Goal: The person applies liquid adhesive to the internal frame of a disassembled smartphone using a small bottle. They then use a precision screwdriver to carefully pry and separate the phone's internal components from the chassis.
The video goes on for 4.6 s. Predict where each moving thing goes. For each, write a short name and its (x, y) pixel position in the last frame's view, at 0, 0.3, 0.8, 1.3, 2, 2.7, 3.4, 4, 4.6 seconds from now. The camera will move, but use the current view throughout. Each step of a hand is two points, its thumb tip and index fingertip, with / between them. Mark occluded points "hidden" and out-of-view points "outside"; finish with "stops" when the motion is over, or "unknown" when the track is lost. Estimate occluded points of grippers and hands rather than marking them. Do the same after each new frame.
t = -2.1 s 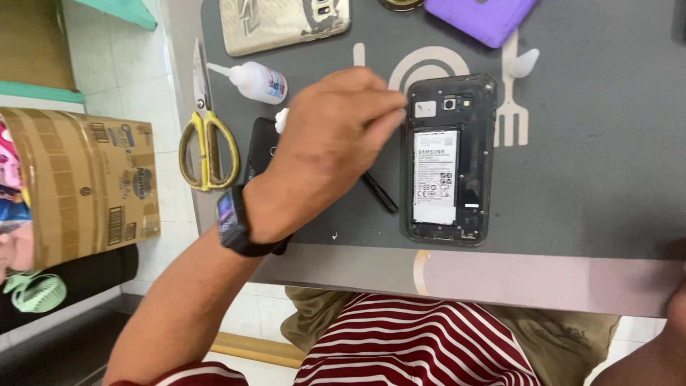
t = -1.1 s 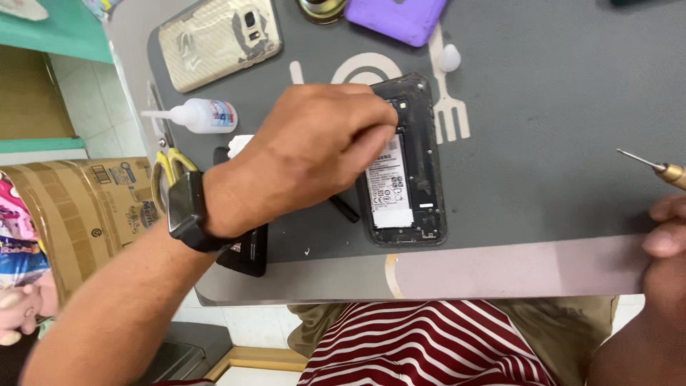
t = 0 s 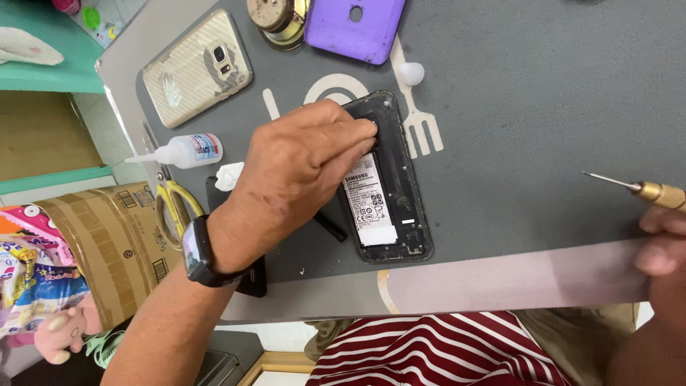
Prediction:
small white glue bottle: (188, 151) (188, 151) (188, 151) (188, 151) (188, 151) (188, 151) (188, 151) (188, 151) (204, 144)
small black screwdriver: (326, 224) (326, 224) (326, 224) (326, 224) (321, 230) (316, 145) (358, 103) (470, 176) (488, 175)
gold precision screwdriver: (665, 195) (659, 206) (653, 210) (663, 202) outside outside outside (664, 136) hidden
left hand: (370, 139)/(375, 130) (372, 141)/(375, 134) (366, 144)/(365, 146) (350, 150)/(357, 134) (296, 254)/(286, 260) (298, 156)/(303, 147) (328, 123)/(326, 110) (478, 214)/(478, 205) (216, 159)/(188, 142)
right hand: (645, 253)/(653, 249) (642, 261)/(645, 250) (634, 255)/(635, 246) (642, 249)/(643, 229) outside outside outside (657, 169)/(643, 154) unknown

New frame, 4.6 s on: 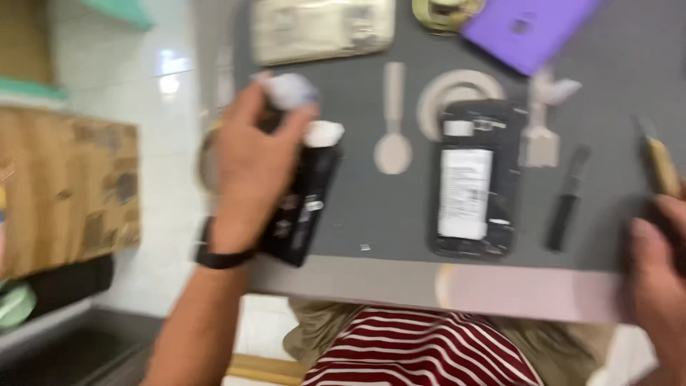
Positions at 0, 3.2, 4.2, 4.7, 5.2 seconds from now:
small white glue bottle: (289, 92) (442, 129) (264, 76) (257, 80) (263, 78)
left hand: (307, 110)/(276, 84) (412, 125)/(442, 101) (282, 93)/(268, 52) (278, 94)/(257, 66) (279, 102)/(249, 62)

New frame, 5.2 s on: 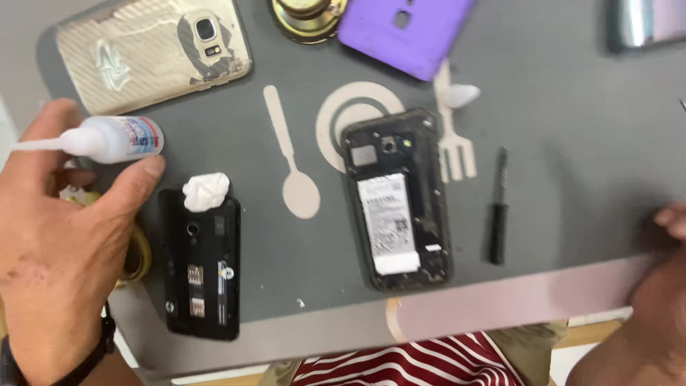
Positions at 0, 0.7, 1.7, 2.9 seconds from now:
small black screwdriver: (499, 207) (499, 207) hidden (542, 247)
left hand: (145, 165)/(83, 119) (514, 292)/(509, 284) (546, 210)/(517, 212) (535, 224)/(536, 246)

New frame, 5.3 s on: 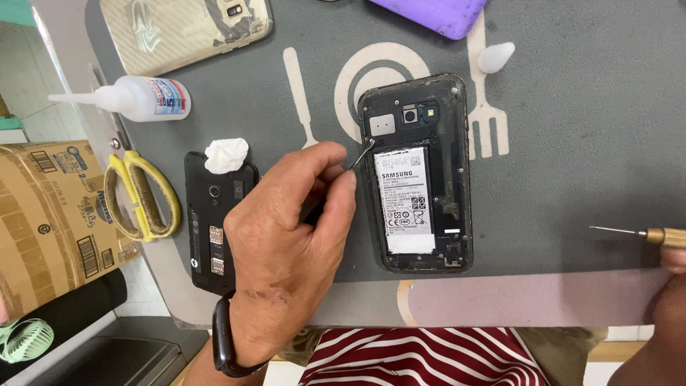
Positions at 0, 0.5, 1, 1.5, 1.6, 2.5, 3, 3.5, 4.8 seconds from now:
small black screwdriver: (334, 184) (333, 180) (357, 153) (358, 153) (358, 153) (356, 153) hidden hidden (295, 189)
gold precision screwdriver: hidden hidden (486, 114) (431, 134) (433, 133) (386, 150) (375, 149) (388, 142) (361, 140)
left hand: (341, 175)/(346, 158) (337, 175)/(342, 161) (331, 175)/(340, 163) (336, 180)/(341, 166) (332, 180)/(339, 165) (328, 183)/(339, 171) (320, 183)/(322, 175) (315, 187)/(321, 186) (336, 254)/(348, 239)

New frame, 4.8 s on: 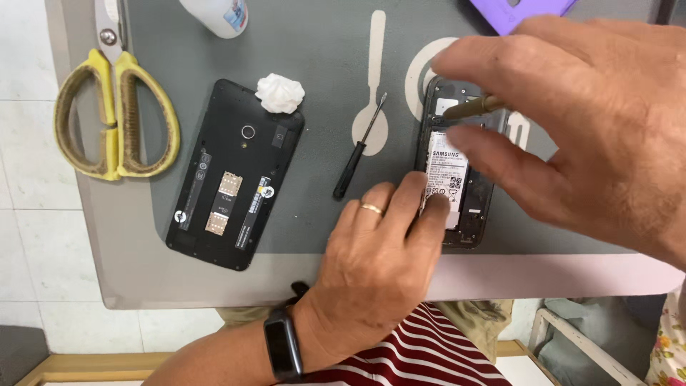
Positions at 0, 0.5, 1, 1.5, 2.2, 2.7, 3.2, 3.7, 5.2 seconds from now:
gold precision screwdriver: (478, 106) (451, 114) (479, 108) (507, 103) (472, 104) (500, 104) (459, 112) stops
left hand: (432, 205)/(438, 194) (426, 205)/(427, 200) (423, 200)/(426, 198) (423, 206)/(425, 201) (416, 208)/(422, 201) (420, 214)/(425, 199) (418, 210)/(422, 199) (419, 210)/(422, 199) (419, 204)/(422, 198)
right hand: (474, 90)/(461, 63) (482, 83)/(434, 66) (451, 111)/(439, 81) (442, 95)/(461, 51) (449, 88)/(446, 60) (438, 97)/(446, 44) (488, 83)/(444, 37) (495, 77)/(453, 29) (477, 82)/(443, 63)

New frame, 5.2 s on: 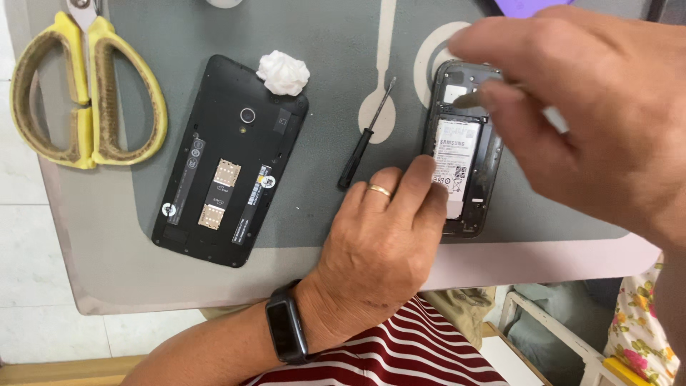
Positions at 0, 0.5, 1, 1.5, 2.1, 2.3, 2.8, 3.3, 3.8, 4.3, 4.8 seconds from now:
gold precision screwdriver: (474, 99) (565, 65) (538, 69) (497, 60) (501, 50) (501, 48) (490, 59) (493, 58) (513, 44) (580, 53) (561, 62)
left hand: (431, 194)/(431, 187) (444, 188)/(442, 188) (446, 189)/(443, 182) (447, 189)/(441, 185) (435, 192)/(438, 178) (436, 200)/(439, 178) (436, 194)/(439, 180) (443, 194)/(439, 185) (445, 202)/(442, 186) (450, 196)/(443, 192) (452, 192)/(445, 191)
right hand: (493, 69)/(462, 47) (618, 23)/outside (575, 33)/outside (523, 7)/outside (524, 34)/(484, 15) (522, 23)/(487, 5) (506, 18)/(501, 5) (507, 1)/(542, 8) (528, 28)/outside (623, 31)/outside (601, 46)/(599, 10)

